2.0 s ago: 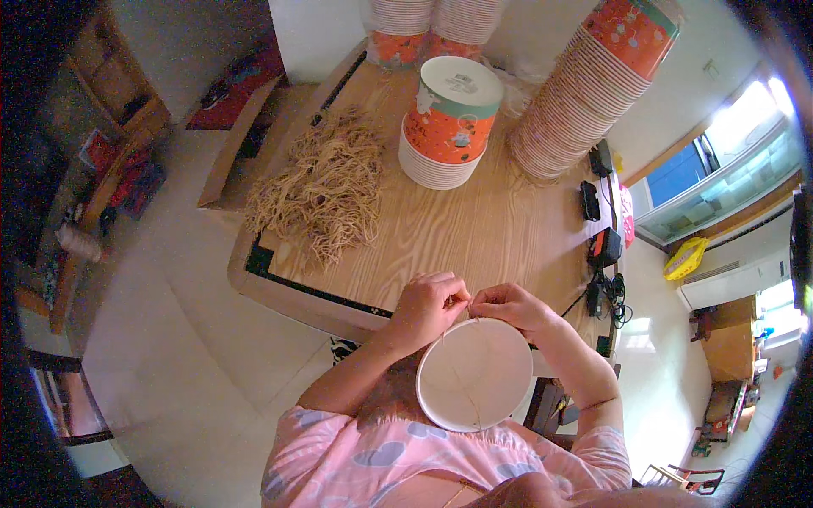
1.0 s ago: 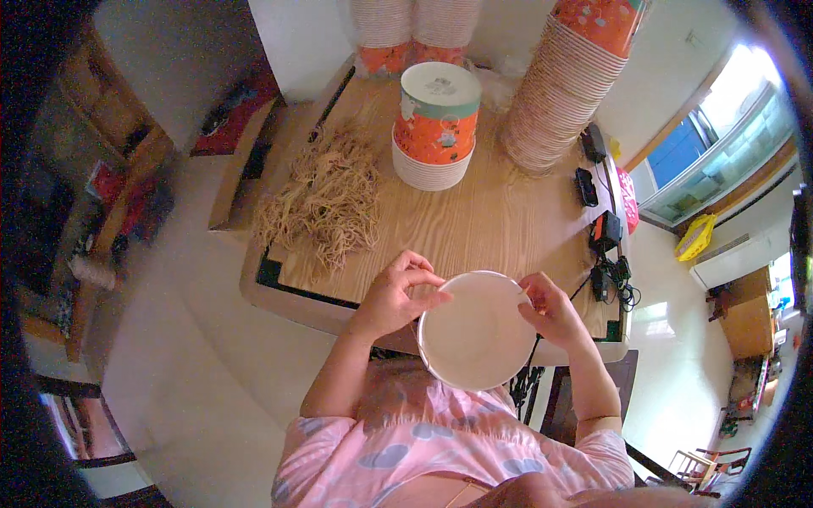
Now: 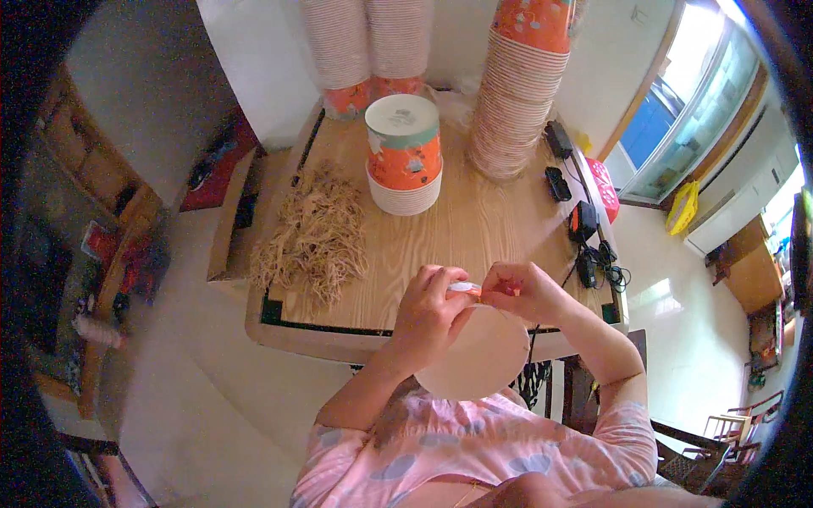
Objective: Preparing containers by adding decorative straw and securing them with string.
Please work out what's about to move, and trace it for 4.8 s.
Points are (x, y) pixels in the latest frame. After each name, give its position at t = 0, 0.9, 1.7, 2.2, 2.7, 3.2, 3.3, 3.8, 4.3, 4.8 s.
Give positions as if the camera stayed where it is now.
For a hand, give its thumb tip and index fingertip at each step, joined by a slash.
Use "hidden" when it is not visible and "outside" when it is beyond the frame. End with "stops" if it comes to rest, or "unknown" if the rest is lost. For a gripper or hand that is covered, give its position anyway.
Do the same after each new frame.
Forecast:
orange printed paper bucket: (474, 352) (502, 232) outside outside outside outside outside outside (532, 1) (541, 2)
left hand: (469, 309)/(473, 297) (471, 312)/(475, 291) (453, 264)/(450, 257) stops
right hand: (483, 302)/(484, 297) (541, 214)/(526, 162) outside outside outside (569, 6)/(565, 0) (557, 10)/(561, 10) (536, 24)/(539, 25) (520, 25)/(516, 26) (536, 11)/(536, 8)

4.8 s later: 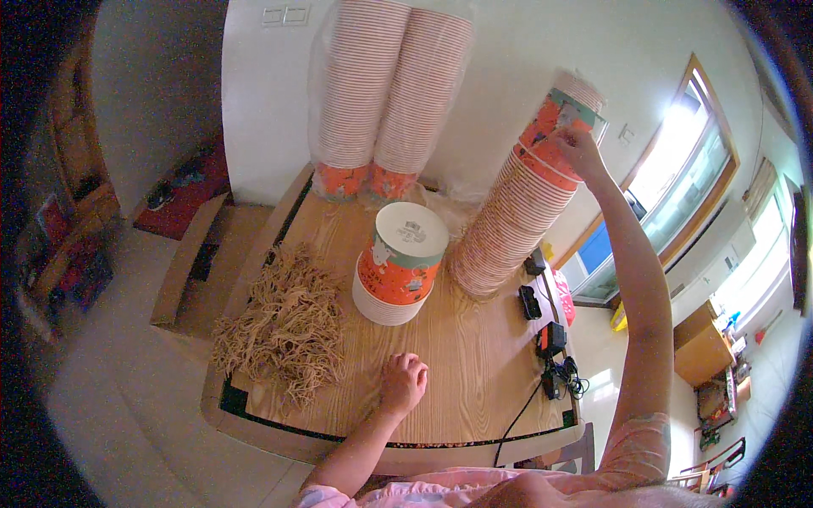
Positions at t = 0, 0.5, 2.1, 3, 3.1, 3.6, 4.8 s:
orange printed paper bucket: (560, 132) (562, 127) (483, 312) (495, 373) (495, 368) (475, 395) (462, 354)
tan twine string: hidden hidden (493, 348) (484, 377) (486, 374) (469, 379) (470, 374)
left hand: (425, 373)/(423, 370) (421, 373)/(419, 371) (479, 365)/(468, 339) (478, 401)/(471, 368) (473, 400)/(458, 359) (457, 389)/(463, 375) (442, 376)/(444, 363)
right hand: (554, 141)/(554, 137) (565, 129)/(563, 122) (537, 345)/(539, 336) (498, 385)/(499, 380) (498, 379)/(496, 375) (485, 380)/(483, 378) (495, 382)/(497, 379)

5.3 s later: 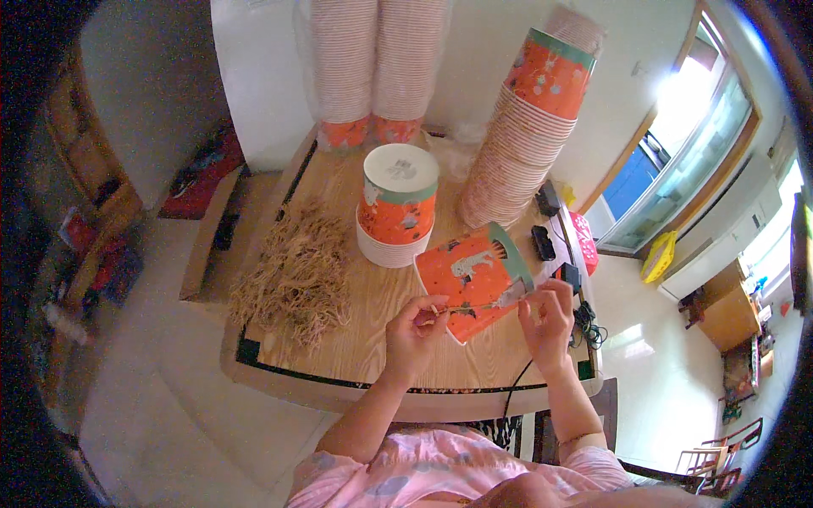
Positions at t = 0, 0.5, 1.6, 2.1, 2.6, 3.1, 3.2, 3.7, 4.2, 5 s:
orange printed paper bucket: (473, 279) (474, 275) (558, 43) (552, 56) (550, 64) (547, 65) (549, 64) (543, 68) (550, 68) (552, 69)
left hand: (445, 316)/(442, 299) (442, 312)/(437, 298) (455, 321)/(455, 316) (458, 322)/(457, 318) (458, 322)/(457, 318) (456, 322)/(457, 319) (457, 322)/(457, 319) (457, 321)/(456, 318) (456, 324)/(457, 320) (457, 329)/(457, 325)
right hand: (526, 303)/(530, 299) (526, 301)/(532, 293) (601, 40)/(599, 31) (585, 40)/(582, 30) (580, 50)/(575, 38) (581, 48)/(577, 39) (582, 49)/(577, 39) (573, 53)/(571, 41) (576, 39)/(570, 32) (578, 40)/(572, 34)

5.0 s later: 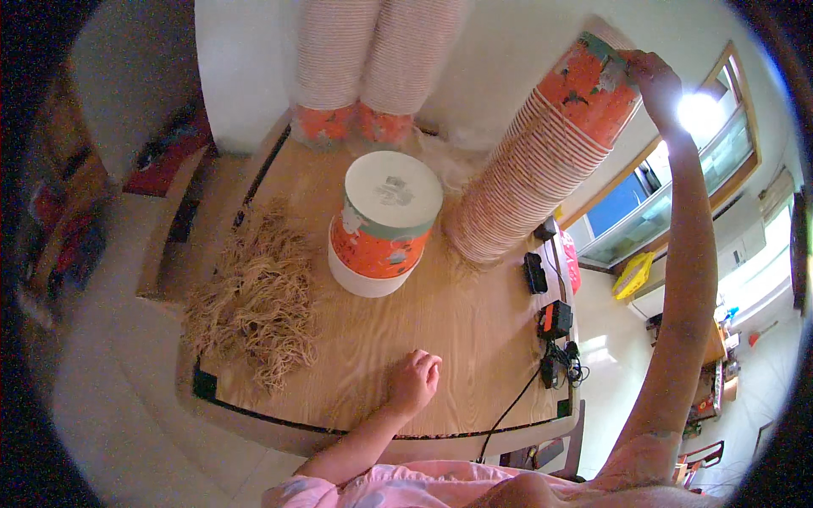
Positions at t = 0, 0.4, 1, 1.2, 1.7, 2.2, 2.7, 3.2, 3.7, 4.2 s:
orange printed paper bucket: (591, 89) (583, 89) (586, 91) (613, 128) stops
orange printed paper bucket: (385, 215) (385, 215) (385, 215) (385, 215) (377, 216) (386, 214) (408, 160) (429, 362) (440, 400) (436, 392)
left hand: (436, 367)/(436, 363) (435, 368)/(435, 364) (434, 361)/(435, 358) (432, 358)/(433, 353) (395, 303)/(391, 288) (402, 305)/(399, 289) (402, 313)/(399, 296) (378, 382)/(371, 346) (392, 396)/(389, 368) (307, 350)/(304, 345)
right hand: (628, 65)/(621, 55) (617, 71)/(614, 57) (614, 85)/(609, 55) (514, 166)/(512, 135) (395, 225)/(393, 212) (404, 218)/(400, 209) (471, 159)/(467, 141) (482, 356)/(473, 342) (500, 386)/(493, 360) (494, 393)/(495, 374)

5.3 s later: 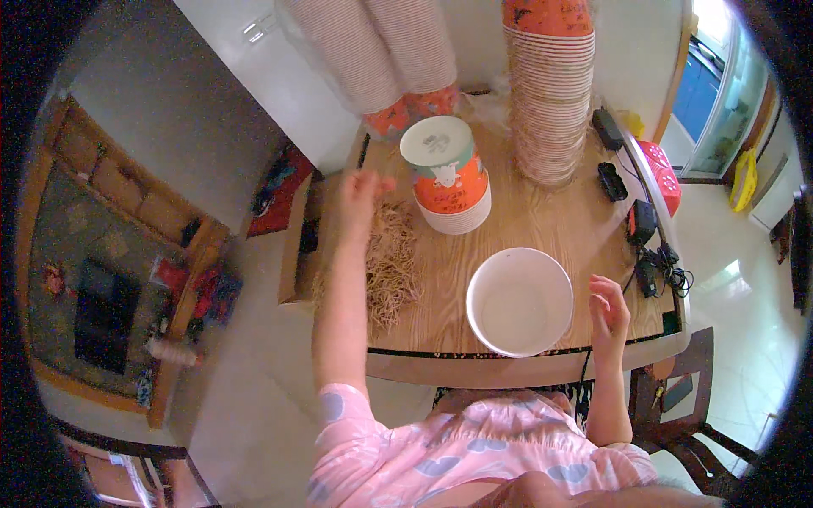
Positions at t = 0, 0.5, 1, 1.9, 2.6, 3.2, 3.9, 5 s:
tan twine string: hidden (252, 186) (357, 215) (549, 274) (559, 257) (569, 276) (572, 271) (566, 269)
left hand: (377, 173)/(378, 174) (163, 70)/(168, 75) (439, 236)/(437, 232) (544, 274)/(543, 272) (549, 263)/(544, 259) (559, 272)/(556, 272) (566, 269)/(567, 264) (558, 273)/(555, 270)
right hand: (593, 296)/(593, 287) (588, 284)/(586, 274) (567, 304)/(572, 297) (558, 280)/(561, 278) (568, 258)/(568, 249) (573, 285)/(578, 281) (576, 278)/(580, 274) (575, 275)/(572, 269)

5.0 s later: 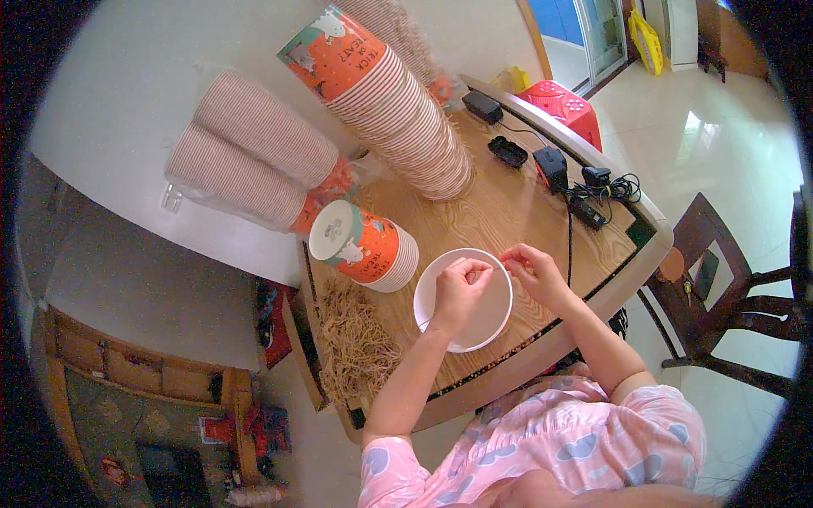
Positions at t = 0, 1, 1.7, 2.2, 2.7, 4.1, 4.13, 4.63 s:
orange printed paper bucket: (466, 301) (466, 301) (466, 301) (466, 301) (466, 301) (480, 333) (486, 336) (526, 325)
tan twine string: (495, 264) (497, 267) (497, 273) (502, 266) (499, 265) (485, 264) (483, 262) (463, 300)
left hand: (489, 273)/(485, 271) (489, 272)/(487, 271) (490, 275)/(492, 278) (495, 272)/(493, 270) (493, 272)/(490, 270) (485, 279)/(477, 272) (482, 282)/(473, 274) (477, 307)/(472, 308)
right hand: (508, 264)/(503, 259) (504, 270)/(500, 267) (503, 280)/(503, 270) (509, 259)/(510, 266) (509, 263)/(506, 261) (492, 264)/(493, 260) (489, 266)/(489, 261) (468, 297)/(462, 288)

